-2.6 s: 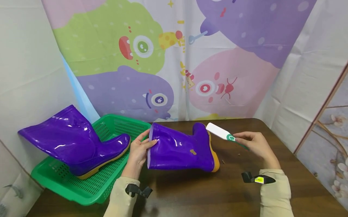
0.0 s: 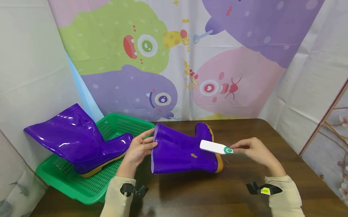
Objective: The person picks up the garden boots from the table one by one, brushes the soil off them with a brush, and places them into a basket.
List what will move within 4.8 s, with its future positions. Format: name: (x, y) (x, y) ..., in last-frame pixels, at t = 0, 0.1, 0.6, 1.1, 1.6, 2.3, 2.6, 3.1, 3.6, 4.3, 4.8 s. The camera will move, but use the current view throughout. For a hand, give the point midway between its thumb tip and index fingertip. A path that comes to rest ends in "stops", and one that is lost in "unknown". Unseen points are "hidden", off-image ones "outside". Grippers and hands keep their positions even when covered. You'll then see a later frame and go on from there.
white and green brush: (222, 149) (216, 148) (205, 158) (215, 156) (214, 150) (209, 155) (217, 155) (205, 157) (219, 155) (210, 157) (219, 148)
right hand: (226, 148) (221, 148) (211, 155) (220, 153) (219, 149) (213, 155) (221, 155) (210, 155) (222, 155) (214, 155) (222, 150)

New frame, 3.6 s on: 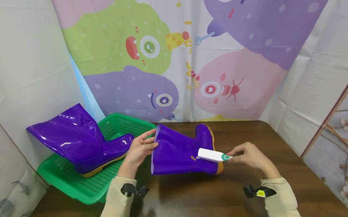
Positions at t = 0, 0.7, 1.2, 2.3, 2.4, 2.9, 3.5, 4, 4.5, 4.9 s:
white and green brush: (220, 157) (211, 158) (220, 149) (212, 158) (203, 164) (213, 165) (204, 166) (215, 163) (204, 165) (209, 167)
right hand: (223, 157) (215, 157) (223, 151) (214, 162) (209, 166) (216, 167) (209, 168) (219, 166) (208, 168) (213, 170)

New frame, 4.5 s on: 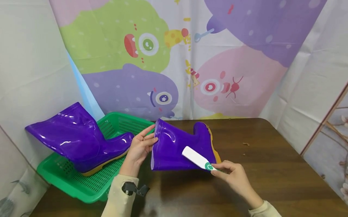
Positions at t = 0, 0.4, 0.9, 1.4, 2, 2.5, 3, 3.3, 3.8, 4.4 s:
white and green brush: (203, 163) (208, 165) (222, 155) (209, 160) (209, 161) (225, 155) (218, 158) (224, 154) (212, 163) (221, 153)
right hand: (208, 166) (212, 168) (224, 160) (212, 164) (214, 163) (226, 158) (220, 161) (225, 158) (215, 165) (223, 158)

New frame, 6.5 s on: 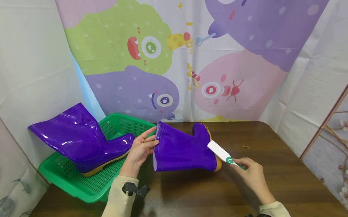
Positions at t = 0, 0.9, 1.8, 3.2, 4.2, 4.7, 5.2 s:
white and green brush: (226, 157) (219, 157) (230, 151) (221, 136) (212, 135) (220, 137) (222, 133)
right hand: (227, 160) (222, 161) (231, 154) (221, 140) (213, 139) (221, 140) (223, 137)

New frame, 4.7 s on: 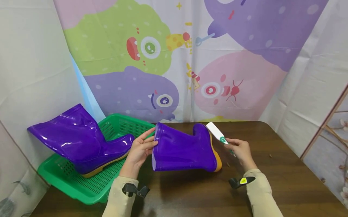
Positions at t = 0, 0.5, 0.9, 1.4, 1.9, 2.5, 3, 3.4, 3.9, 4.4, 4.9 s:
purple rubber boot with yellow sole: (185, 151) (186, 151) (186, 151) (186, 151) (186, 150) (188, 151) (192, 148) (189, 143) (179, 141) (180, 139) (183, 147)
white and green brush: (220, 137) (222, 133) (217, 137) (224, 138) (224, 137) (225, 137) (229, 136) (233, 134) stops
left hand: (156, 133) (156, 133) (156, 133) (156, 133) (156, 133) (159, 136) (166, 131) (172, 119) (170, 111) (177, 104) (183, 112)
right hand: (221, 140) (223, 137) (219, 140) (225, 140) (226, 140) (227, 139) (231, 138) stops

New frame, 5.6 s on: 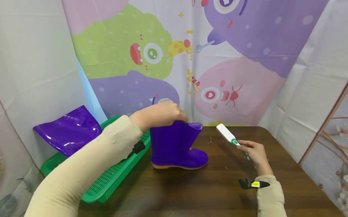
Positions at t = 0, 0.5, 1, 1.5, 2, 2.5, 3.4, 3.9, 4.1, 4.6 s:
purple rubber boot with yellow sole: (175, 146) (190, 152) (196, 161) (191, 159) (186, 157) (184, 158) (177, 160) (175, 161) (176, 160) (181, 160)
white and green brush: (232, 139) (232, 139) (231, 139) (230, 139) (218, 143) (214, 156) (213, 160) (211, 161) (207, 162) (197, 157)
left hand: (178, 119) (188, 110) (185, 120) (169, 128) (157, 138) (150, 142) (143, 129) (134, 130) (139, 130) (145, 130)
right hand: (233, 141) (233, 142) (233, 142) (232, 142) (221, 145) (217, 156) (216, 162) (215, 163) (212, 163) (202, 159)

